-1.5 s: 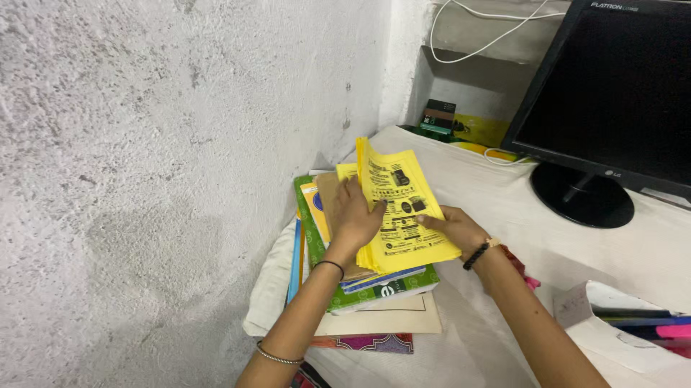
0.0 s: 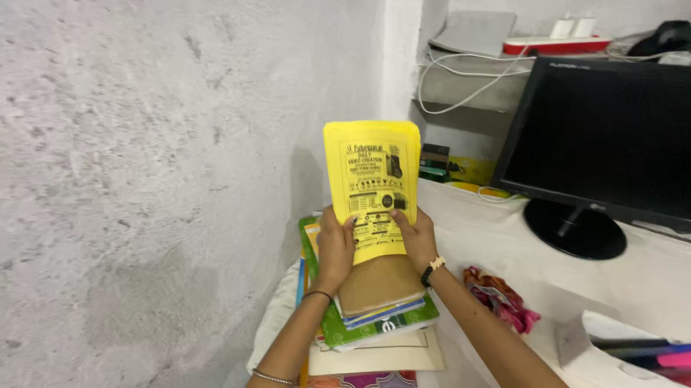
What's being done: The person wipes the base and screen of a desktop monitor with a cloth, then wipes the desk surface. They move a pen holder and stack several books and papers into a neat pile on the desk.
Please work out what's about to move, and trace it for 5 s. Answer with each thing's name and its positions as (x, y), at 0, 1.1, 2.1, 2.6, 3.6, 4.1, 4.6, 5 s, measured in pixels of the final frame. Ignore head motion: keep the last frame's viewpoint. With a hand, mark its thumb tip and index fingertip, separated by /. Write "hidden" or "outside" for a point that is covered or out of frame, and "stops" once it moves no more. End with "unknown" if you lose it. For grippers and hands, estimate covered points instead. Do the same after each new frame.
stack of yellow flyers: (373, 189) (499, 239) (493, 238) (512, 236) stops
brown paper-covered notebook: (378, 280) (378, 280) (378, 280) (372, 255) (475, 311) (473, 328) (468, 312) (468, 312)
green ecoRise paper pack: (378, 323) (378, 323) (378, 323) (369, 318) outside (432, 378) (413, 354) (413, 354)
blue Guess Paper booklet: hidden hidden hidden hidden (349, 269) (349, 269) (344, 265) (372, 252)
cream file with orange spine: (378, 351) (378, 351) (378, 351) (378, 351) (378, 351) (378, 351) (356, 305) (348, 281)
left hand: (352, 217)/(342, 209) (479, 241)/(466, 242) (472, 230)/(456, 218) (346, 248)/(311, 223) (434, 297)/(407, 269) (402, 296)/(386, 271) (310, 270)/(297, 273) (325, 267)/(316, 242)
right hand: (393, 212)/(391, 211) (516, 258)/(519, 257) (478, 236)/(490, 219) (395, 249)/(405, 255) (502, 318)/(496, 328) (467, 317)/(493, 304) (350, 318)/(342, 272) (366, 297)/(366, 263)

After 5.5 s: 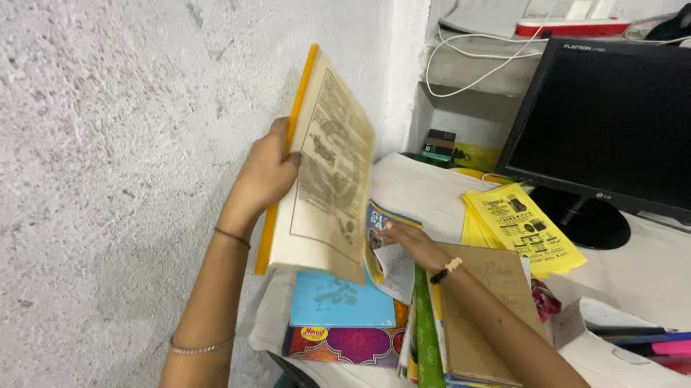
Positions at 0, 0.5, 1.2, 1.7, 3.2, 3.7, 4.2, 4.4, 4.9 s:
blue Guess Paper booklet: (391, 248) (377, 251) (377, 251) (377, 251) (350, 291) (393, 226) (495, 319) (487, 314) (487, 314)
blue diary: (340, 296) (340, 296) (340, 296) (340, 296) (350, 234) (379, 167) (486, 251) (497, 247) (497, 247)
cream file with orange spine: (322, 167) (394, 129) (426, 165) (417, 168) (473, 216) stops
colourful office attendance register: (345, 343) (345, 343) (345, 343) (345, 343) (345, 343) (345, 343) (345, 343) (361, 294) (351, 292)
left hand: (293, 157)/(292, 123) (348, 111)/(345, 92) (366, 200)/(360, 184) (361, 205)/(359, 195) (325, 252)/(304, 253) (348, 197)/(336, 193) (410, 249)/(391, 236) (341, 250)/(323, 243) (313, 248)/(297, 256)
right hand: (390, 226)/(384, 220) (439, 180)/(423, 181) (457, 190)/(461, 180) (441, 199)/(450, 189) (370, 264)/(383, 256) (421, 202)/(429, 173) (502, 278)/(519, 255) (437, 279)/(436, 247) (390, 293)/(385, 267)

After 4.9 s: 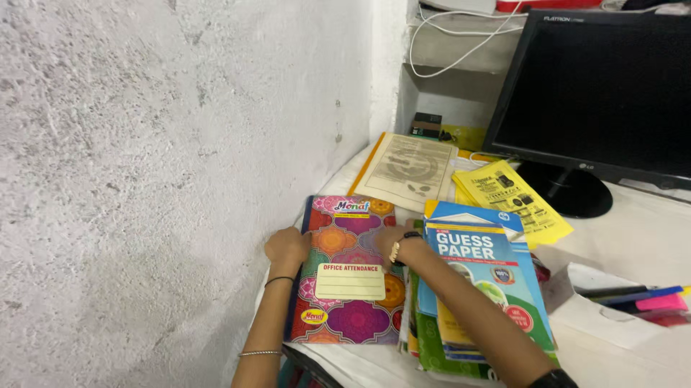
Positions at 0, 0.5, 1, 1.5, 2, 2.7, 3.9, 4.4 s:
cream file with orange spine: (405, 170) (405, 170) (405, 170) (405, 170) (405, 170) (405, 170) (369, 148) (376, 157)
colourful office attendance register: (348, 269) (352, 235) (364, 170) (380, 150) (413, 147) (409, 161) (402, 164) (412, 167)
left hand: (310, 232)/(296, 241) (324, 202)/(313, 182) (319, 122)/(317, 103) (330, 122)/(326, 108) (356, 166)/(357, 166) (357, 181)/(353, 182) (346, 179)/(340, 182) (427, 195)/(408, 207)
right hand: (386, 273)/(381, 249) (377, 242)/(390, 223) (397, 186)/(409, 197) (415, 168)/(405, 171) (440, 157)/(447, 154) (435, 179)/(449, 179) (430, 195)/(445, 193) (446, 205)/(455, 190)

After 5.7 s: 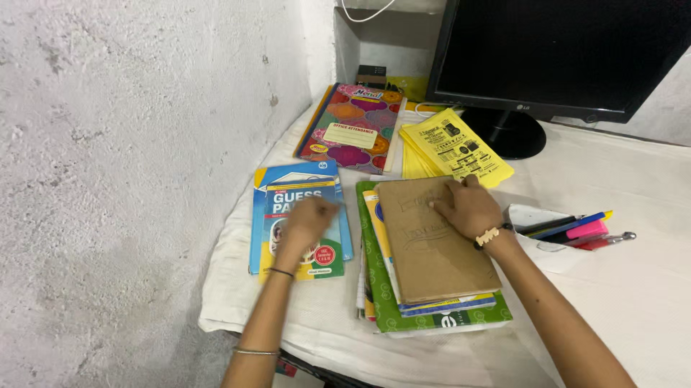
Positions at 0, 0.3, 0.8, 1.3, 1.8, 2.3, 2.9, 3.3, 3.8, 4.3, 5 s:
brown paper-covered notebook: (434, 237) (426, 239) (396, 235) (301, 206) (316, 179) stops
green ecoRise paper pack: (432, 317) (432, 317) (432, 317) (432, 317) (432, 317) (430, 255) (427, 243) (358, 122) (353, 104) (350, 108) (344, 136)
yellow and white Guess Paper book: hidden hidden (434, 304) (434, 304) (423, 241) (308, 203) (290, 211) stops
yellow astronaut notebook: hidden hidden hidden hidden hidden hidden hidden (412, 238) (412, 238) (412, 238) (413, 270)
left hand: (333, 204)/(322, 212) (387, 214)/(367, 217) (367, 207)/(347, 209) (287, 186)/(267, 168) (389, 209)/(370, 203) (315, 183)/(303, 178) (385, 214)/(374, 187) (319, 107)/(317, 94) (321, 134)/(312, 128) (317, 146)/(308, 137) (384, 212)/(364, 201)
right hand: (434, 204)/(449, 182) (424, 206)/(442, 187) (398, 201)/(418, 187) (353, 192)/(354, 180) (423, 209)/(437, 196) (409, 199)/(415, 181) (439, 213)/(455, 207) (402, 143)/(393, 137) (382, 119)/(386, 110) (378, 129)/(386, 128) (406, 211)/(407, 192)

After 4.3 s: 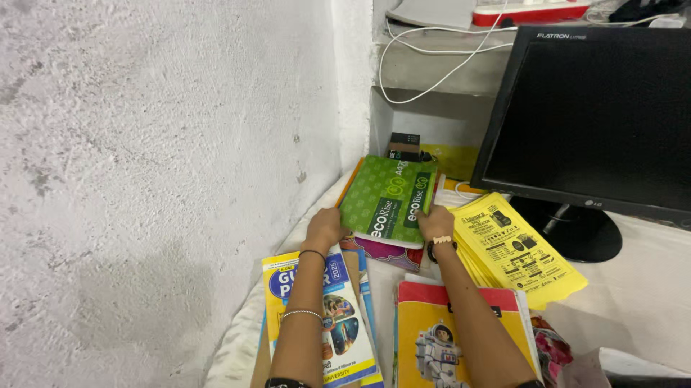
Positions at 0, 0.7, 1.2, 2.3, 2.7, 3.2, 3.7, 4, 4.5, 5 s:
green ecoRise paper pack: (389, 199) (382, 252) stops
yellow astronaut notebook: (459, 336) outside (468, 387) (394, 203) (386, 198) (385, 198) (392, 218) stops
handwritten lined sheets: hidden hidden hidden (451, 339) (451, 339) (451, 339) (451, 339) (468, 386) (473, 382) (441, 316)
left hand: (348, 233)/(339, 222) (432, 336)/(406, 316) (434, 352)/(412, 340) (341, 190)/(329, 171) (351, 227)/(344, 208) (348, 229)/(345, 207) (424, 299)/(410, 286) (422, 353)/(410, 346) (434, 364)/(406, 344) (403, 299)/(395, 266)
right hand: (416, 213)/(425, 211) (460, 335)/(459, 306) (476, 353)/(474, 321) (435, 220)/(436, 206) (418, 204)/(421, 200) (415, 209)/(426, 211) (460, 294)/(463, 271) (512, 352)/(528, 335) (520, 361)/(524, 331) (485, 328)/(511, 290)

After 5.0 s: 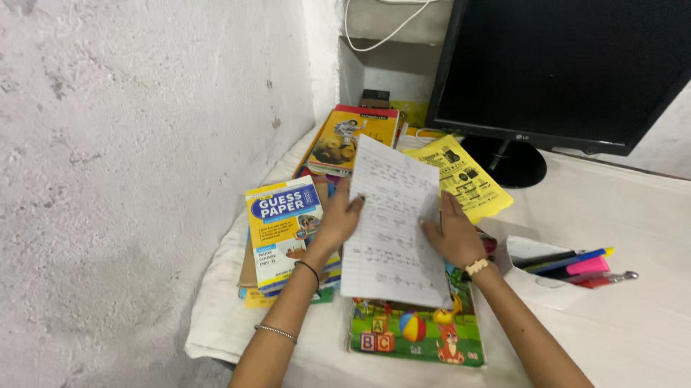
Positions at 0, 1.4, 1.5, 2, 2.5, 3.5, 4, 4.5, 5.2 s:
handwritten lined sheets: (395, 221) (350, 128) (349, 126) (346, 124) (351, 136) stops
colourful alphabet picture book: (416, 323) (416, 323) (416, 323) (416, 323) (416, 323) (414, 276) (420, 273) (409, 246) (347, 123)
left hand: (362, 198)/(357, 175) (312, 158)/(312, 150) (311, 157)/(310, 150) (307, 156)/(307, 149) (333, 154)/(332, 144) (371, 241)/(361, 239) (379, 254)/(375, 231) (372, 245)/(362, 204) (295, 118)/(303, 115)
right hand: (425, 220)/(446, 192) (382, 149)/(387, 138) (381, 149)/(386, 137) (377, 146)/(387, 141) (387, 171)/(388, 157) (433, 250)/(432, 238) (438, 248)/(436, 236) (436, 230)/(447, 202) (382, 125)/(380, 120)

